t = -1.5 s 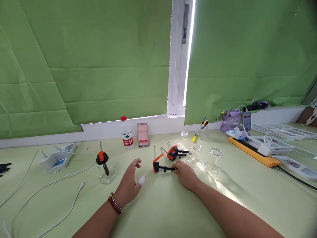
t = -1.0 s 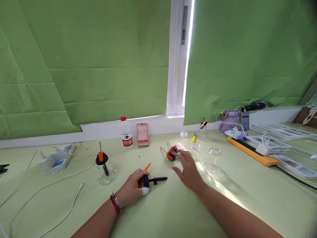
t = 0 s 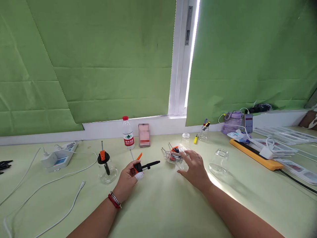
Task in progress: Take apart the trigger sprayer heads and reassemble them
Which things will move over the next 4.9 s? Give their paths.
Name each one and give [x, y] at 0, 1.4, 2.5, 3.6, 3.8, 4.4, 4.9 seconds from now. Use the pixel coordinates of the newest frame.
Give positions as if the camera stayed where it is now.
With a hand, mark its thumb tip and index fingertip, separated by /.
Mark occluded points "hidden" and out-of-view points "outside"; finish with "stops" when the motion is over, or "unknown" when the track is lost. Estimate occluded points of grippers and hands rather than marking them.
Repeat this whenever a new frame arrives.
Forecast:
black and orange trigger sprayer head: [140, 168] [150, 177] [149, 180] [147, 178] stops
clear plastic spray bottle: [177, 159] [171, 179] [171, 184] [169, 181] [166, 177] [166, 177] [168, 179]
left hand: [143, 172]/[142, 162] [154, 187]/[155, 170] [157, 189]/[155, 173] [155, 186]/[153, 173] [154, 182]/[151, 171] [154, 183]/[151, 171] [155, 185]/[152, 172]
right hand: [181, 168]/[180, 153] [174, 191]/[170, 168] [174, 181]/[170, 170] [177, 170]/[168, 169] [177, 178]/[170, 160] [177, 173]/[168, 166] [178, 168]/[168, 172]

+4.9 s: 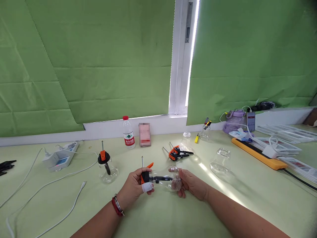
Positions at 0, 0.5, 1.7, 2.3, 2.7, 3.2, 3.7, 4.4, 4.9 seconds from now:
right hand: [179, 168]/[169, 172] [177, 173]/[169, 172] [178, 172]/[168, 168] [177, 174]/[168, 166] [178, 170]/[168, 171] [178, 174]/[169, 166] [178, 171]/[168, 167] [177, 176]/[169, 164] [177, 176]/[169, 166]

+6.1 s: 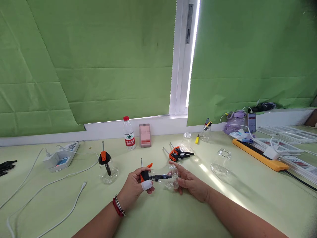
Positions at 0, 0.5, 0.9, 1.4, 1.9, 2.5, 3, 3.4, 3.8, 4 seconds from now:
left hand: [155, 182]/[152, 172] [155, 182]/[152, 171] [155, 182]/[152, 172] [155, 183]/[152, 172] [155, 183]/[153, 171] [155, 184]/[153, 172] [156, 186]/[154, 172] [157, 189]/[154, 173] [153, 181]/[150, 170] [154, 181]/[151, 170]
right hand: [176, 179]/[171, 162] [177, 177]/[170, 164] [177, 175]/[170, 164] [177, 173]/[169, 166] [178, 171]/[169, 169] [177, 168]/[170, 173] [178, 166]/[170, 176] [178, 166]/[170, 178] [177, 170]/[171, 161] [177, 176]/[172, 158]

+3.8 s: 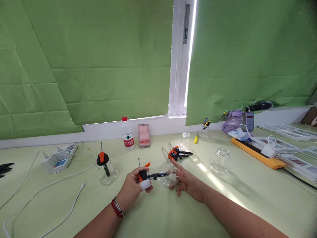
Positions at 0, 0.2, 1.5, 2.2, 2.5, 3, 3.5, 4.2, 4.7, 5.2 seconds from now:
black and orange trigger sprayer head: [145, 175] [145, 175] [145, 176] [145, 176] [146, 177] [146, 176] [146, 178] [148, 176] [135, 163] [126, 155]
clear plastic spray bottle: [166, 175] [166, 176] [166, 176] [166, 176] [167, 177] [167, 177] [168, 179] [167, 181] [139, 173] [129, 168]
left hand: [153, 181]/[150, 170] [153, 181]/[150, 171] [154, 183]/[151, 171] [154, 183]/[151, 171] [155, 185]/[152, 171] [154, 183]/[151, 170] [155, 186]/[152, 172] [153, 184]/[150, 165] [141, 172]/[129, 153] [134, 166]/[121, 149]
right hand: [176, 170]/[170, 161] [176, 176]/[171, 158] [176, 178]/[170, 162] [177, 176]/[170, 161] [175, 171]/[168, 166] [176, 179]/[170, 161] [175, 172]/[168, 169] [175, 171]/[166, 176] [182, 164]/[180, 154] [191, 159]/[186, 151]

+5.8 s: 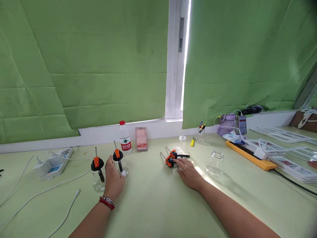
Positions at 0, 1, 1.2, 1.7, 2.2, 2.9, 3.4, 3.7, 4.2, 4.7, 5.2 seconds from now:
black and orange trigger sprayer head: [171, 162] [148, 185] [143, 181] [141, 178] [140, 177] [140, 176] [147, 182] [147, 184] [148, 185] [147, 186] [146, 190]
clear plastic spray bottle: [215, 164] [215, 164] [204, 165] [182, 167] [179, 167] [177, 173] [170, 183] [169, 184] [170, 185] [170, 186] [170, 188]
left hand: [124, 170]/[112, 155] [153, 194]/[153, 181] [150, 187]/[148, 176] [147, 182]/[146, 171] [145, 181]/[145, 170] [146, 181]/[145, 171] [154, 191]/[153, 176] [155, 194]/[154, 177] [155, 194]/[155, 178] [156, 197]/[156, 179] [157, 203]/[157, 180]
right hand: [181, 171]/[173, 160] [171, 177]/[170, 165] [198, 152]/[207, 142] [181, 169]/[183, 155] [181, 179]/[179, 160] [185, 179]/[180, 161] [178, 195]/[170, 171] [177, 197]/[169, 172] [178, 199]/[169, 171] [178, 201]/[170, 172] [178, 205]/[169, 174]

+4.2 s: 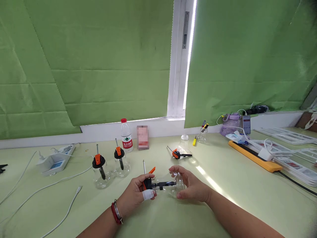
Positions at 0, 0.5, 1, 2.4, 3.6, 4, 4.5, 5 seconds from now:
left hand: [156, 193]/[157, 177] [157, 196]/[157, 178] [158, 202]/[158, 179] [155, 195]/[154, 176] stops
right hand: [179, 199]/[171, 171] [179, 200]/[171, 171] [179, 205]/[170, 173] [178, 179]/[168, 169] [179, 182]/[169, 169] [178, 178]/[168, 176] [177, 179]/[167, 173] [177, 181]/[168, 172]

